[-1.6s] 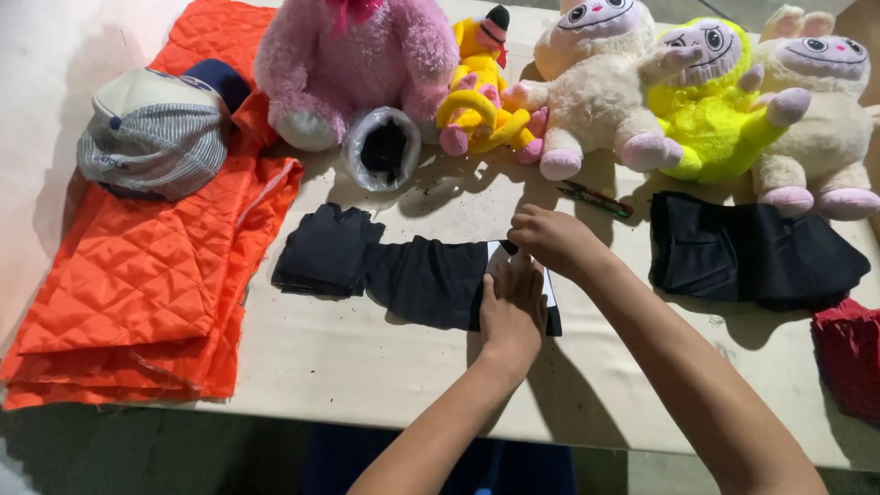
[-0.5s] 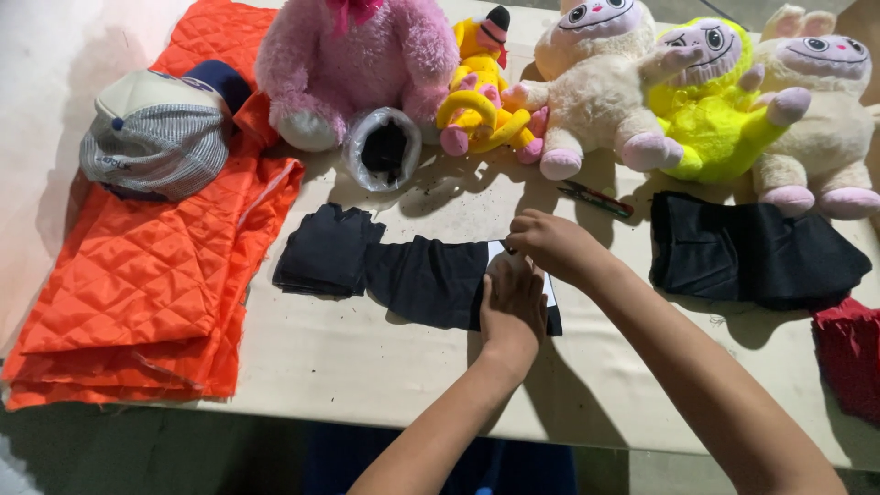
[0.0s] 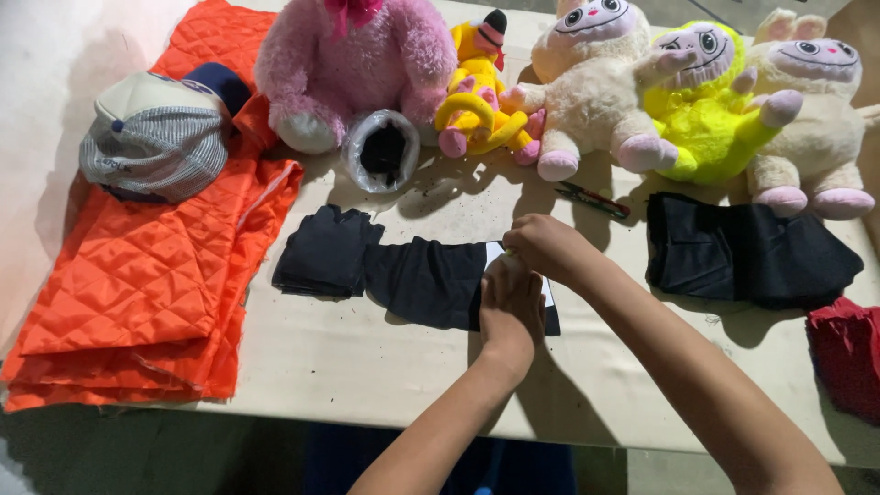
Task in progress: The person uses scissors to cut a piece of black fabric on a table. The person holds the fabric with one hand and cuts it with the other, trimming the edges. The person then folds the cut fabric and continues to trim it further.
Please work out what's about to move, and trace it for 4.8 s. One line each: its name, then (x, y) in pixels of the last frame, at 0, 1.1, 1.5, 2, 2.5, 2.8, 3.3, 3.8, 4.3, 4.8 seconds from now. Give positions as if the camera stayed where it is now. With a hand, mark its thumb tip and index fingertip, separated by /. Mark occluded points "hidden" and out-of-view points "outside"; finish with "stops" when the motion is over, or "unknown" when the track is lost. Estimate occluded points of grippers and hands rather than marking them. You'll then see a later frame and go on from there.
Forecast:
small yellow chalk: (509, 252) (508, 251) (513, 248) (502, 232) (504, 247) hidden hidden hidden hidden (560, 311)
left hand: (543, 295)/(534, 285) (544, 296)/(539, 275) (548, 299)/(546, 271) (540, 300)/(536, 260) (545, 295)/(541, 266) (548, 298)/(535, 287) (547, 295)/(542, 279) (543, 299)/(539, 267) (521, 289)/(537, 267) (530, 268)/(529, 268)
right hand: (515, 248)/(514, 253) (516, 248)/(510, 248) (523, 245)/(519, 243) (508, 231)/(504, 227) (515, 246)/(510, 245) (520, 258)/(513, 256) (523, 239)/(523, 247) (530, 242)/(527, 245) (570, 256)/(566, 261) (572, 309)/(565, 311)

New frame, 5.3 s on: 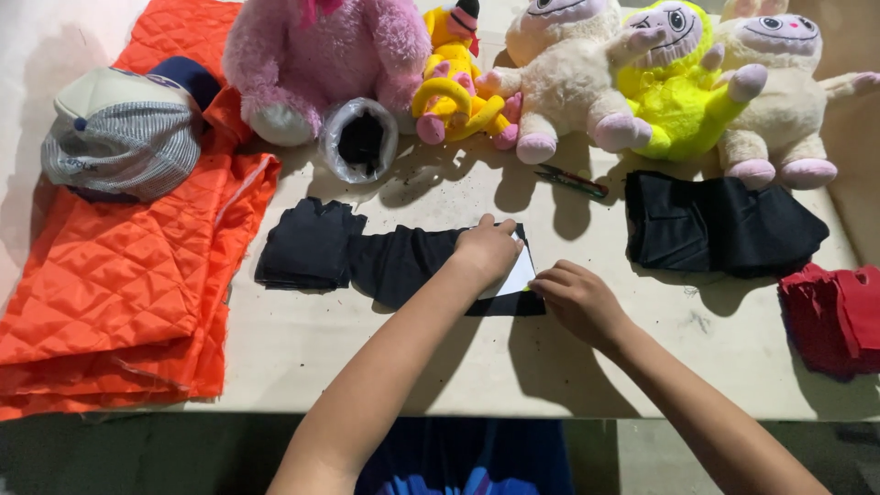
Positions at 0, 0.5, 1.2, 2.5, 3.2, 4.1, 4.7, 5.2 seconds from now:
small yellow chalk: (529, 286) (485, 296) (523, 291) (537, 240) hidden hidden hidden hidden
left hand: (518, 244)/(500, 250) (523, 245)/(505, 249) (517, 247)/(499, 251) (509, 282)/(512, 241) (505, 283)/(511, 243) (523, 282)/(520, 244) (533, 300)/(527, 273) (516, 303)/(513, 270)
right hand: (539, 288)/(533, 289) (494, 297)/(490, 300) (536, 288)/(524, 288) (548, 242)/(542, 238) (543, 279)/(543, 279) (479, 217)/(474, 217) (473, 221)/(477, 220) (468, 233)/(471, 231)

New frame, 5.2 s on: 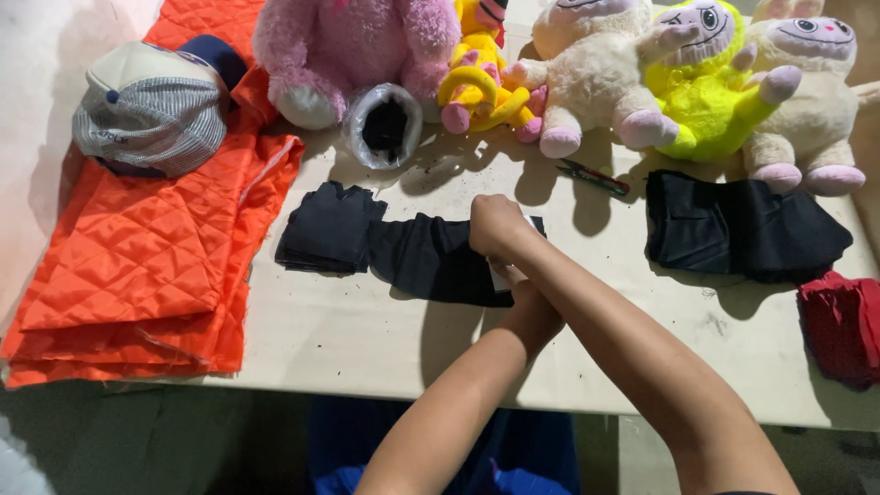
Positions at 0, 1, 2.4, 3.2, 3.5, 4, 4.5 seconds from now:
long black fabric strip: (455, 260) (455, 260) (455, 260) (455, 260) (474, 262) (463, 253) (458, 254)
small yellow chalk: hidden hidden (491, 210) (452, 176) stops
thread snip scissors: (594, 177) (594, 177) (594, 177) (576, 193) (570, 199) (535, 188) (515, 206)
left hand: (526, 303)/(524, 270) (541, 285)/(533, 255) (490, 218)/(491, 202) (521, 247)/(509, 216) (513, 242)/(506, 236) (474, 215)/(498, 216) (468, 209)/(486, 201)
right hand: (482, 230)/(485, 228) (476, 281)/(477, 278) (498, 216)/(498, 210) (569, 211)/(577, 199) (566, 209)/(573, 212) (545, 194)/(538, 191) (496, 223)/(506, 218)

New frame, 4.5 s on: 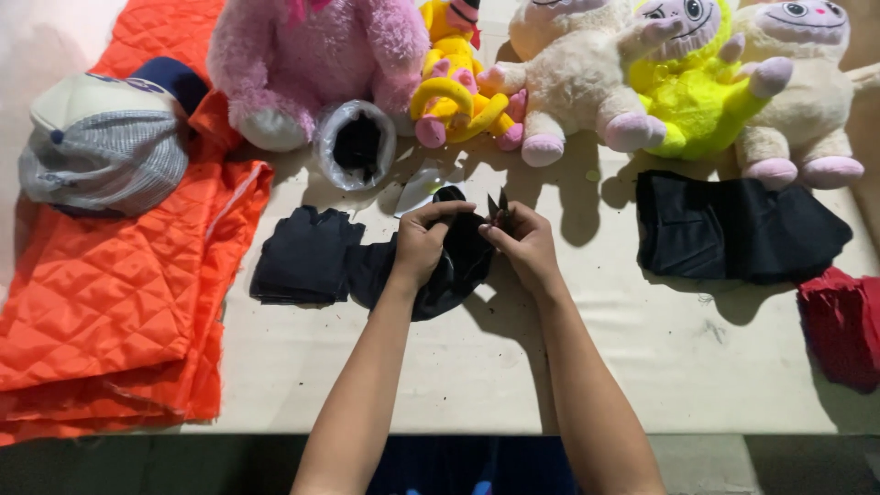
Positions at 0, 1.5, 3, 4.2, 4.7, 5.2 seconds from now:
thread snip scissors: (499, 214) (503, 215) (496, 226) stops
left hand: (452, 218)/(470, 209) (460, 215)/(468, 199) (485, 240)/(466, 182) (492, 249)/(481, 188) (493, 250)/(478, 186) (496, 253)/(485, 190)
right hand: (483, 230)/(493, 225) (483, 229)/(494, 226) (505, 219)/(496, 254) stops

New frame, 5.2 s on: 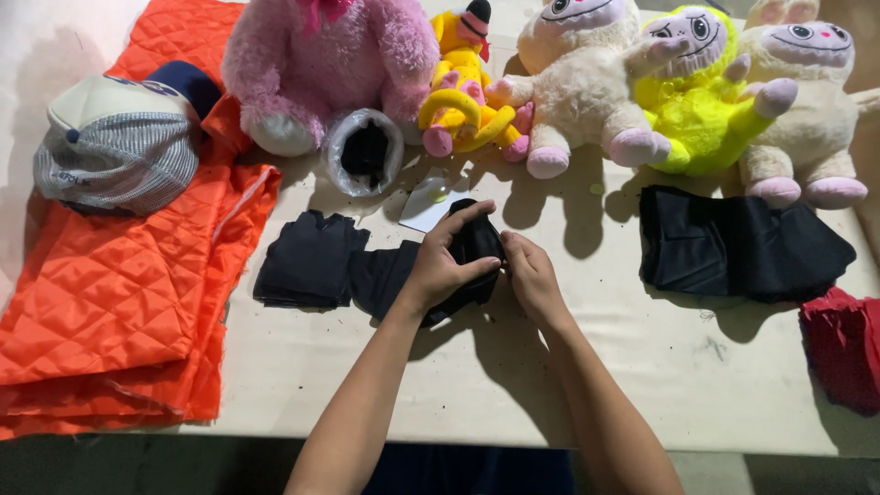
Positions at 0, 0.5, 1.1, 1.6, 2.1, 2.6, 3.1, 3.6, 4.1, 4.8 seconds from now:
thread snip scissors: (500, 246) (503, 249) (499, 243) (530, 233) (525, 228) (524, 226) (520, 225) (491, 246) (507, 233) (495, 251)
left hand: (502, 267)/(492, 204) (503, 272)/(496, 208) (497, 269)/(484, 200) (501, 271)/(492, 214) (473, 246)/(467, 239) (489, 245)/(469, 235) (464, 234)/(483, 222) (480, 237)/(467, 203) (482, 240)/(469, 202) (493, 250)/(483, 209)
right hand: (507, 232)/(497, 265) (507, 231)/(500, 263) (510, 232)/(495, 262) (501, 240)/(503, 239) (500, 236)/(503, 238) (498, 235)/(501, 237) (518, 223)/(498, 220) (498, 239)/(482, 260) (517, 226)/(502, 257) (500, 238)/(496, 267)

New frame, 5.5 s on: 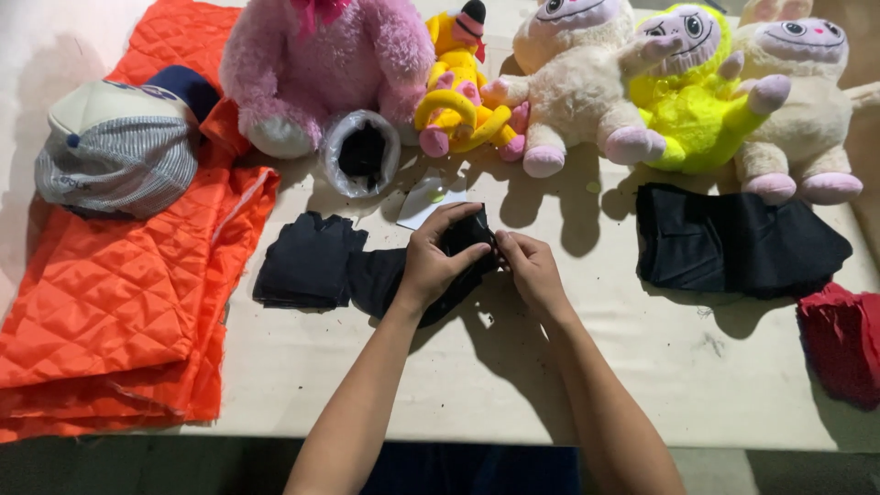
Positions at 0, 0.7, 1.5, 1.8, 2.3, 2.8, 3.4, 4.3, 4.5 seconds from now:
left hand: (493, 249)/(481, 206) (494, 252)/(482, 206) (495, 252)/(483, 205) (496, 253)/(484, 205) (496, 256)/(483, 206) (499, 259)/(488, 209) (504, 258)/(489, 206) (507, 263)/(488, 198) (508, 269)/(487, 198)

